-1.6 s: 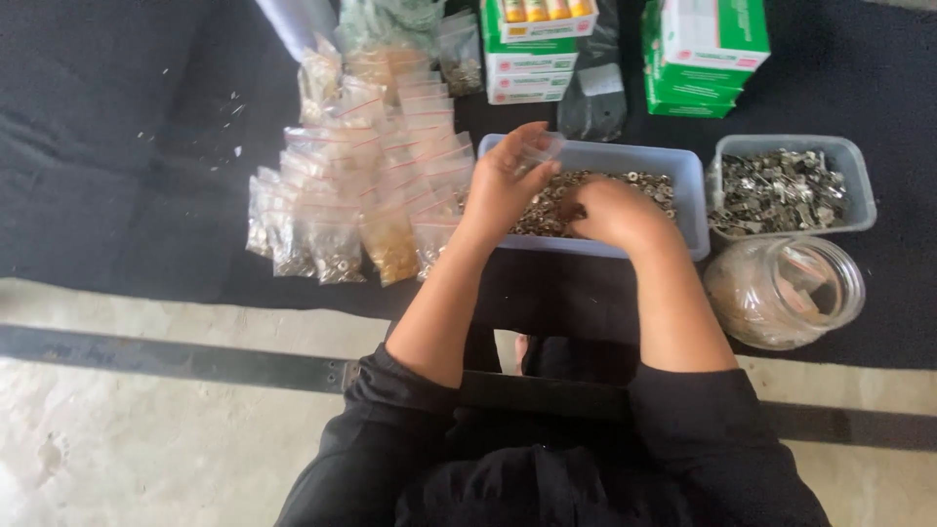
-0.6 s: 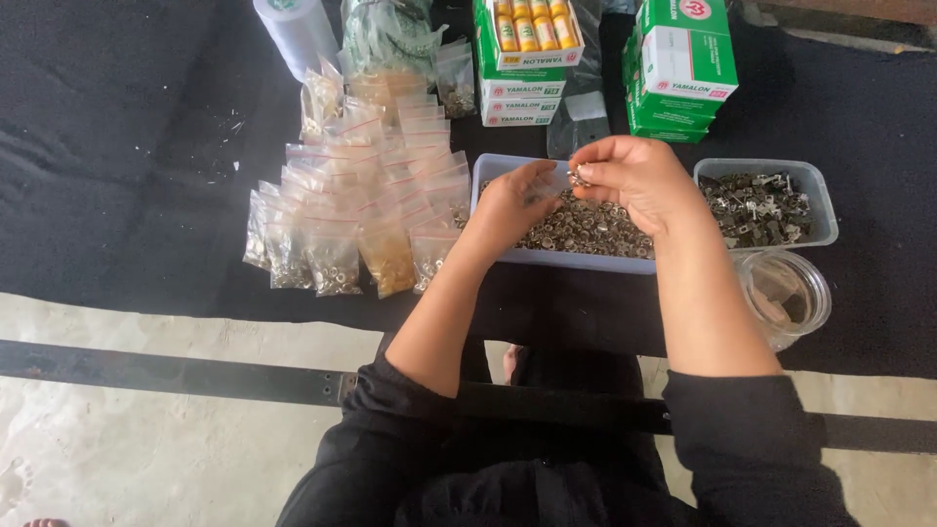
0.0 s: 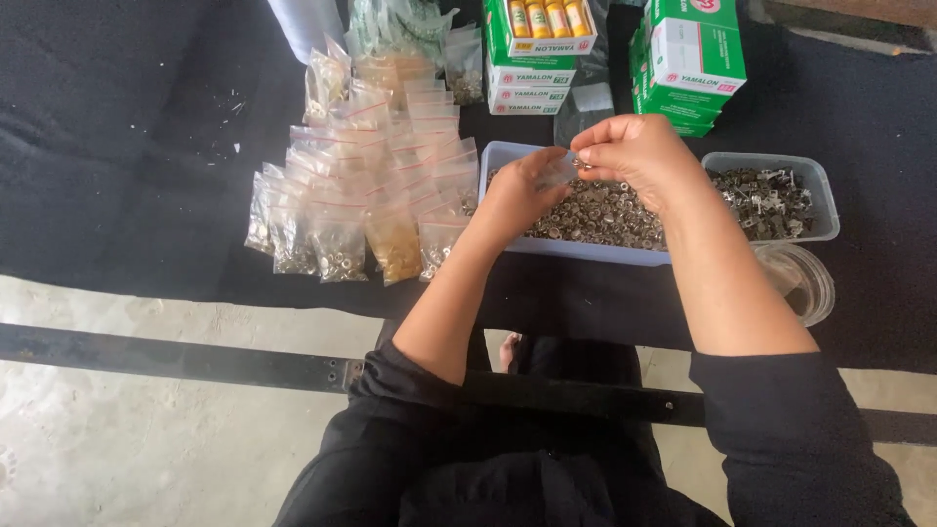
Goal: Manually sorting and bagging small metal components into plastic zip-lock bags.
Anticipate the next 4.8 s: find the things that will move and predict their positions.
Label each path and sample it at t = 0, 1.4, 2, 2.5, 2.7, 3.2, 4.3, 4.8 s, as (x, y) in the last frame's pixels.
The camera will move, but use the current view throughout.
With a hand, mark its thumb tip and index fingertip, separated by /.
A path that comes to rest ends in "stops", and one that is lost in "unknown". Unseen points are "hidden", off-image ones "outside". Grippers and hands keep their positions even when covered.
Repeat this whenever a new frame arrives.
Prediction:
small clear zip-lock bag: (556, 173) (557, 172) (554, 171) (536, 152) (533, 153) (551, 161) (555, 175) (558, 175)
handful of small metal fasteners: hidden hidden hidden hidden hidden (590, 208) (578, 165) (578, 164)
left hand: (565, 191)/(565, 151) (567, 190)/(563, 152) (568, 190)/(563, 151) (551, 155)/(543, 123) (546, 150)/(539, 118) (567, 177)/(558, 140) (568, 196)/(570, 158) (569, 195)/(569, 157)
right hand: (579, 157)/(577, 140) (578, 161)/(567, 146) (575, 151)/(557, 137) (568, 225)/(570, 187) (563, 238)/(539, 204) (589, 207)/(583, 194) (582, 162)/(573, 152) (580, 170)/(566, 159)

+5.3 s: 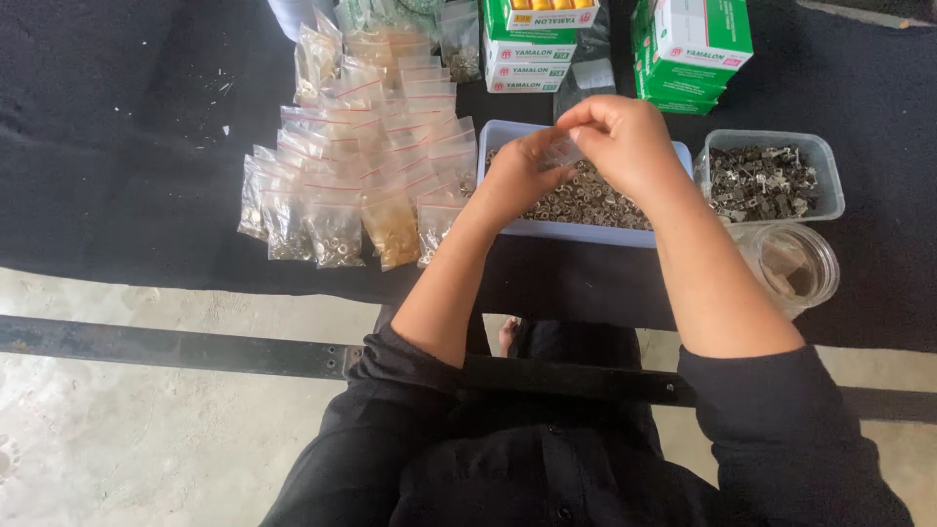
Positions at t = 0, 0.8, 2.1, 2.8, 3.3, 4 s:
small clear zip-lock bag: (561, 152) (573, 181) (583, 202) (395, 253) (235, 86) (277, 87)
left hand: (574, 173)/(570, 131) (585, 192)/(583, 125) (595, 231)/(586, 221) (397, 243)/(417, 240) (211, 99)/(243, 78) (289, 109)/(256, 66)
right hand: (581, 131)/(561, 127) (596, 149)/(597, 154) (606, 158)/(596, 157) (634, 322)/(634, 302) (638, 317)/(629, 306) (634, 316)/(625, 308)

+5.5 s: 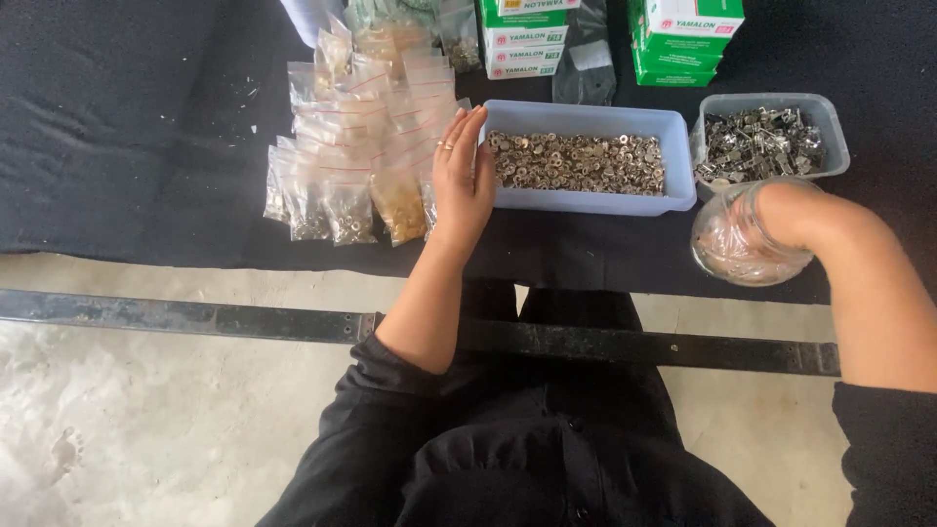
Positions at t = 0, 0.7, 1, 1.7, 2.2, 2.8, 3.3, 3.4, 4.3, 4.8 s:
small clear zip-lock bag: hidden (661, 189) (594, 156) (567, 197) (559, 201) (578, 218) (565, 258) (560, 262) (543, 234) (522, 203)
left hand: (483, 146)/(483, 110) (543, 189)/(551, 161) (571, 222)/(565, 163) (563, 203)/(564, 183) (557, 194)/(541, 193) (589, 227)/(589, 216) (575, 277)/(602, 251) (572, 290)/(603, 262) (554, 236)/(581, 207) (533, 187)/(554, 164)
right hand: (760, 236)/(754, 232) (697, 141)/(683, 164) (624, 143)/(609, 142) (579, 180)/(579, 184) (597, 193)/(587, 177) (589, 230)/(584, 222) (571, 285)/(567, 284) (563, 281)/(549, 276) (616, 140)/(598, 147) (599, 156)/(590, 151)

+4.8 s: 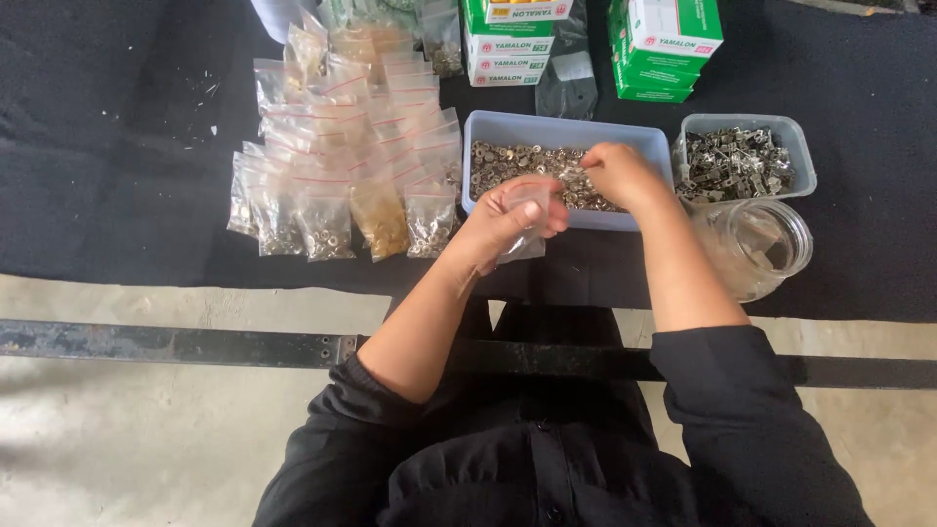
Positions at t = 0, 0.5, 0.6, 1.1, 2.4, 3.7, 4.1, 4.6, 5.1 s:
small clear zip-lock bag: (524, 222) (530, 213) (528, 222) (550, 272) (505, 165) (546, 142) (547, 144) (553, 153) (551, 154)
handful of small metal fasteners: hidden hidden hidden hidden hidden (597, 166) (603, 162) (604, 143) (585, 139)
left hand: (538, 208)/(557, 182) (510, 187)/(557, 179) (523, 196)/(556, 188) (573, 268)/(579, 255) (503, 156)/(500, 126) (572, 154)/(552, 122) (571, 164)/(552, 129) (570, 177)/(554, 139) (567, 177)/(555, 139)
right hand: (592, 170)/(581, 164) (556, 192)/(542, 169) (551, 210)/(538, 189) (579, 267)/(557, 263) (575, 188)/(558, 180) (592, 162)/(592, 147) (600, 152)/(598, 136) (598, 148)/(592, 127) (581, 150)/(574, 126)

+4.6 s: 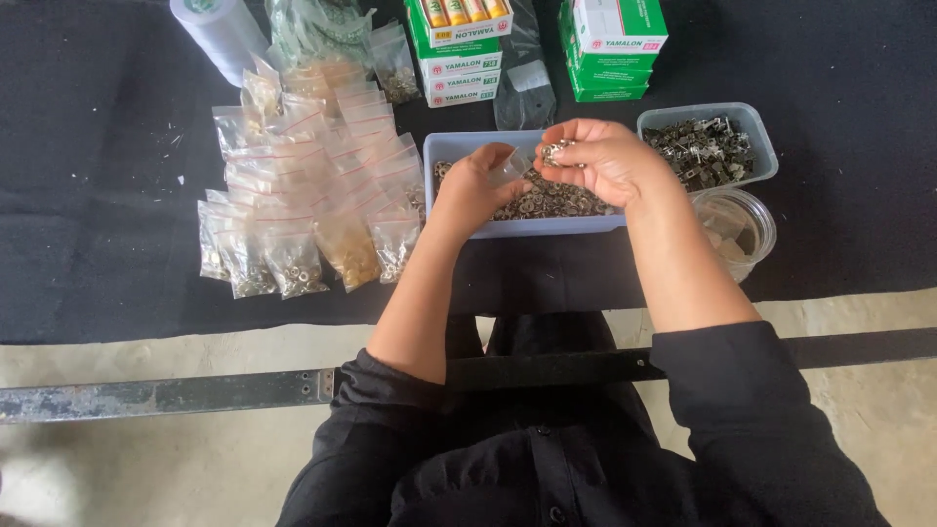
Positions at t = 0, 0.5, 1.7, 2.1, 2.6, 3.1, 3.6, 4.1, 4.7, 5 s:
handful of small metal fasteners: (558, 152) (539, 151) (542, 150) (533, 151) (534, 155) (533, 152) (529, 153) (526, 158) hidden hidden
right hand: (552, 158)/(545, 138) (537, 162)/(527, 139) (534, 156)/(526, 138) (532, 156)/(523, 137) (534, 163)/(524, 142) (531, 162)/(519, 144) (533, 162)/(518, 143) (535, 154)/(513, 142) (518, 128)/(506, 129) (539, 98)/(507, 105)

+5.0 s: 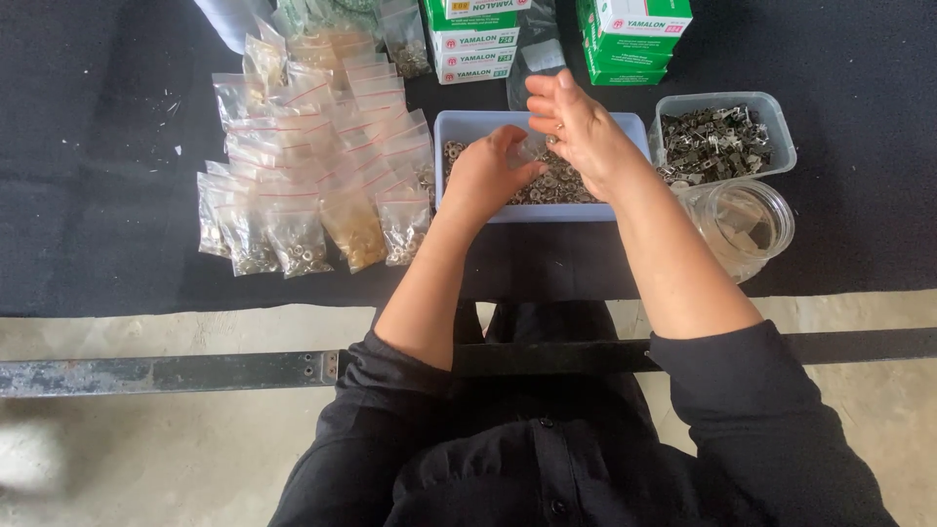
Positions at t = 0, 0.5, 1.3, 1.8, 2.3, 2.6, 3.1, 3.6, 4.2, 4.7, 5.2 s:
small clear zip-lock bag: (526, 151) (521, 149) (511, 138) (511, 133) (514, 139) (519, 150) stops
handful of small metal fasteners: hidden hidden hidden hidden (576, 168) (571, 157) (559, 139) (558, 133) (553, 136) (543, 142) hidden
left hand: (542, 168)/(523, 139) (541, 165)/(523, 135) (537, 146)/(508, 122) (535, 145)/(505, 119) (535, 153)/(510, 127) (540, 165)/(519, 136) stops
right hand: (568, 77)/(528, 85) (577, 84)/(539, 89) (571, 162)/(575, 159) (528, 204)/(534, 179) (571, 163)/(572, 151) (574, 156)/(570, 140) (558, 146)/(555, 123) (548, 149)/(535, 125) (556, 148)/(534, 130) (558, 142)/(532, 123) (549, 144)/(522, 127)

